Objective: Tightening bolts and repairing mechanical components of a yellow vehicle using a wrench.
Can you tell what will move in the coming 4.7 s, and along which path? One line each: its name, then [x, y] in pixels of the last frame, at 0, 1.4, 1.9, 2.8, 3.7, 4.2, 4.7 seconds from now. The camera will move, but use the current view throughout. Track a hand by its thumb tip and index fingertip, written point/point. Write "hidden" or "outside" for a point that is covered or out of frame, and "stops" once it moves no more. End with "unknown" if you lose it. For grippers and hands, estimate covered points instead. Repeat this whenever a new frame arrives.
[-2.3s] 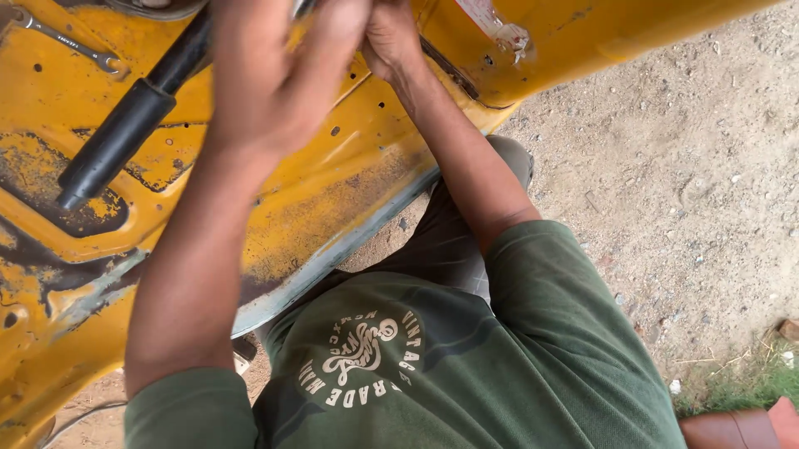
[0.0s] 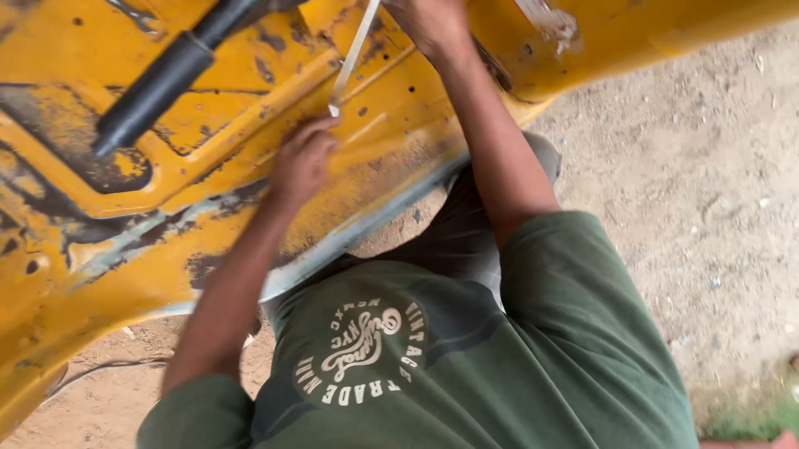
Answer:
long silver offset ring wrench: [355, 52] [335, 38] [331, 43] hidden [334, 54] hidden hidden
left hand: [333, 143]/[334, 141] [364, 45]/[374, 28] [294, 137]/[319, 119] outside [310, 114]/[299, 89] unknown

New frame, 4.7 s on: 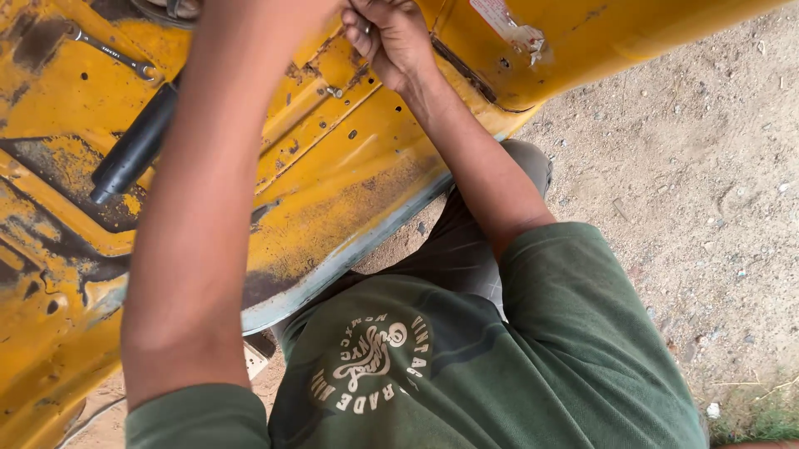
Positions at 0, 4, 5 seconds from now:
left hand: outside/[336, 1] [280, 11]/[266, 19] [362, 10]/outside

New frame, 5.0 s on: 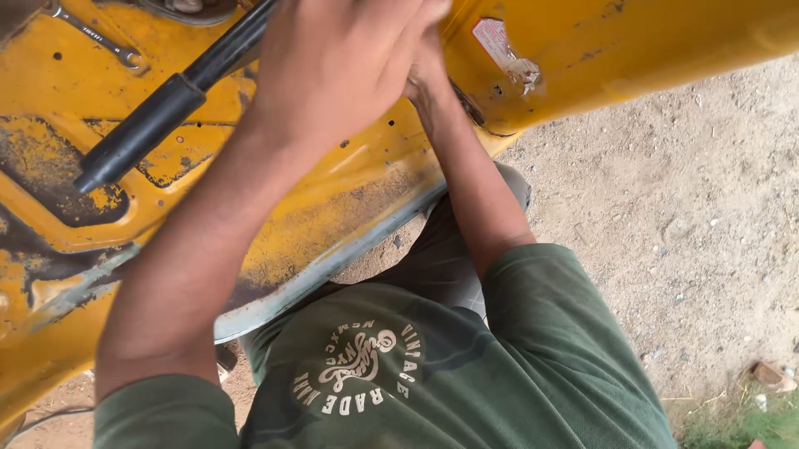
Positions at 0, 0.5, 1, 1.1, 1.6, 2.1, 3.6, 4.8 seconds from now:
long silver offset ring wrench: hidden hidden hidden [324, 69] [312, 73] hidden hidden [347, 80]

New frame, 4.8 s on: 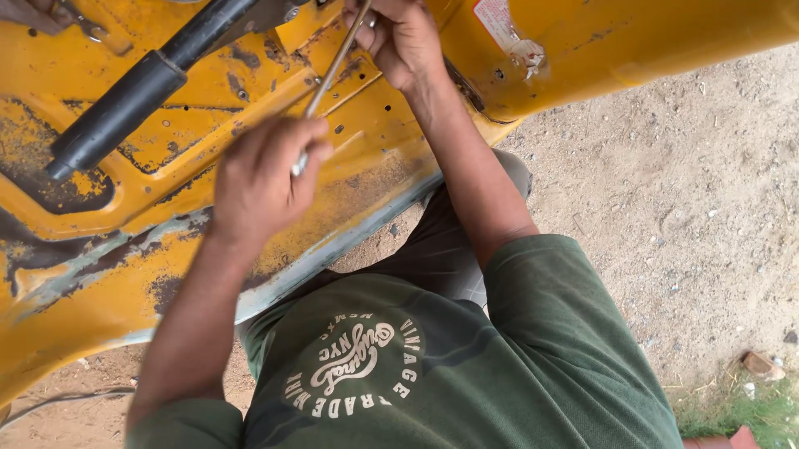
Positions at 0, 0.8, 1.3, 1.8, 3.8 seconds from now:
long silver offset ring wrench: [332, 72] [309, 62] [332, 81] hidden [305, 43]
left hand: [329, 144]/[323, 124] [270, 112]/[266, 101] [316, 164]/[307, 135] [385, 14]/[388, 7] [271, 127]/[276, 108]

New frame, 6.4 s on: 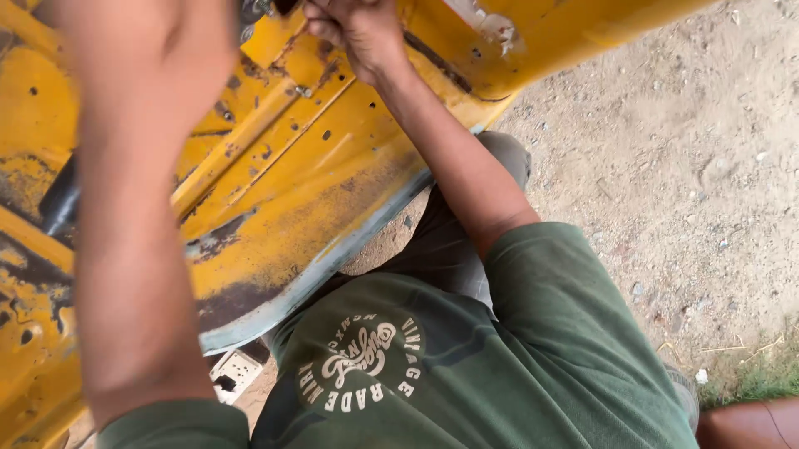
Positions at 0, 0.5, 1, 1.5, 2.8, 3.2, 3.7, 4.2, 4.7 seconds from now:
long silver offset ring wrench: hidden [291, 76] [261, 79] hidden [276, 52] [288, 67] [299, 81] [277, 70] hidden
right hand: outside outside outside outside outside outside outside/[327, 5] outside/[327, 2] outside

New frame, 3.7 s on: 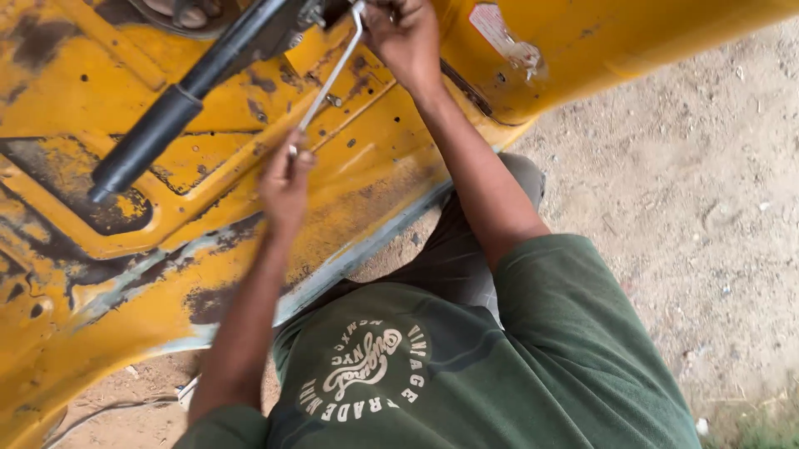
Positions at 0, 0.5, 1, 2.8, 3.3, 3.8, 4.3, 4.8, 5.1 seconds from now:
long silver offset ring wrench: [328, 82] [312, 70] hidden hidden hidden hidden [326, 90] [351, 24] [348, 53]
left hand: [304, 152]/[293, 128] [282, 121]/[267, 99] unknown
right hand: [366, 1]/[362, 10] outside/[363, 7] outside/[376, 4] [362, 10]/[366, 15] [360, 22]/[358, 10] [355, 15]/[350, 8] [345, 18]/[341, 4] [359, 20]/[353, 4] [363, 14]/[361, 10]

